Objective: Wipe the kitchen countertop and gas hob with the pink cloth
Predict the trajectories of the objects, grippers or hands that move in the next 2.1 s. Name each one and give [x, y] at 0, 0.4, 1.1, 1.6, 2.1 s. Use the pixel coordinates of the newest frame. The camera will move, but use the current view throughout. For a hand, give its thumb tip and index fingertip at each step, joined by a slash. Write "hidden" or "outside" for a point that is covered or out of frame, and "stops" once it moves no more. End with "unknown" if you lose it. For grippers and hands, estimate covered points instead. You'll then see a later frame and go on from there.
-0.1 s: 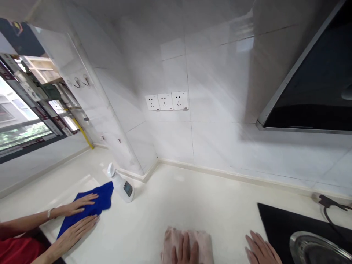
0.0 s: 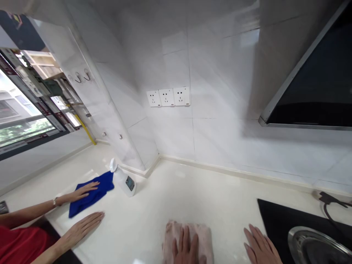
pink cloth: [187, 243] [179, 229] [166, 208] [159, 215] [150, 223]

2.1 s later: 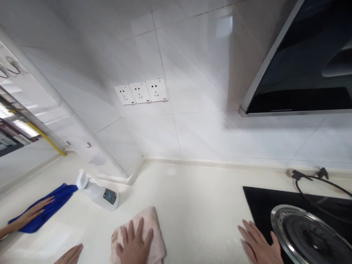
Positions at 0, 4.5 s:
pink cloth: [138, 238] [232, 212]
left hand: [153, 236]/[146, 224] [163, 238]/[163, 227]
right hand: [244, 243]/[236, 227] [230, 210]/[231, 198]

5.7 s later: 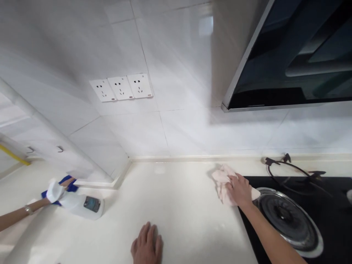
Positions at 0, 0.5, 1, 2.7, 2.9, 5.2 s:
pink cloth: [232, 186] [247, 240] hidden [205, 194] [182, 193] hidden
left hand: [154, 239]/[154, 228] [155, 240]/[155, 229] [155, 241]/[155, 229] [216, 206]/[210, 188] [190, 200]/[186, 187] unknown
right hand: [229, 185]/[229, 180] [241, 252]/[238, 228] unknown

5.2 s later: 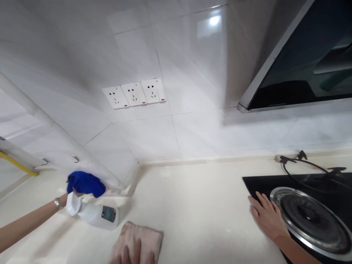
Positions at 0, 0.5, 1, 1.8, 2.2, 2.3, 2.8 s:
pink cloth: hidden hidden hidden [224, 219] [202, 229] [199, 213] [204, 233]

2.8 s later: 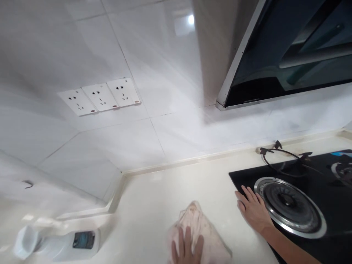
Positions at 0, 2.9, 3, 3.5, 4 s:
pink cloth: [197, 238] hidden [215, 235] [182, 189] [140, 238]

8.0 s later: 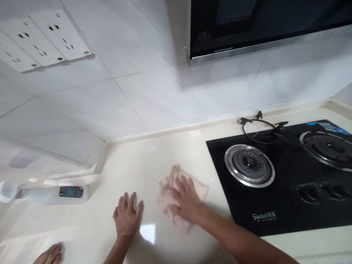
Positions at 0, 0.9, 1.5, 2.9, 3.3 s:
pink cloth: [181, 197] [205, 189] [232, 248] [228, 242] [165, 252]
left hand: [138, 202]/[134, 194] [139, 201]/[134, 193] [139, 202]/[135, 193] [130, 244]/[133, 230] [137, 250]/[135, 232]
right hand: [175, 211]/[173, 194] [199, 191]/[199, 181] [236, 253]/[227, 241] outside/[219, 242] outside/[148, 254]

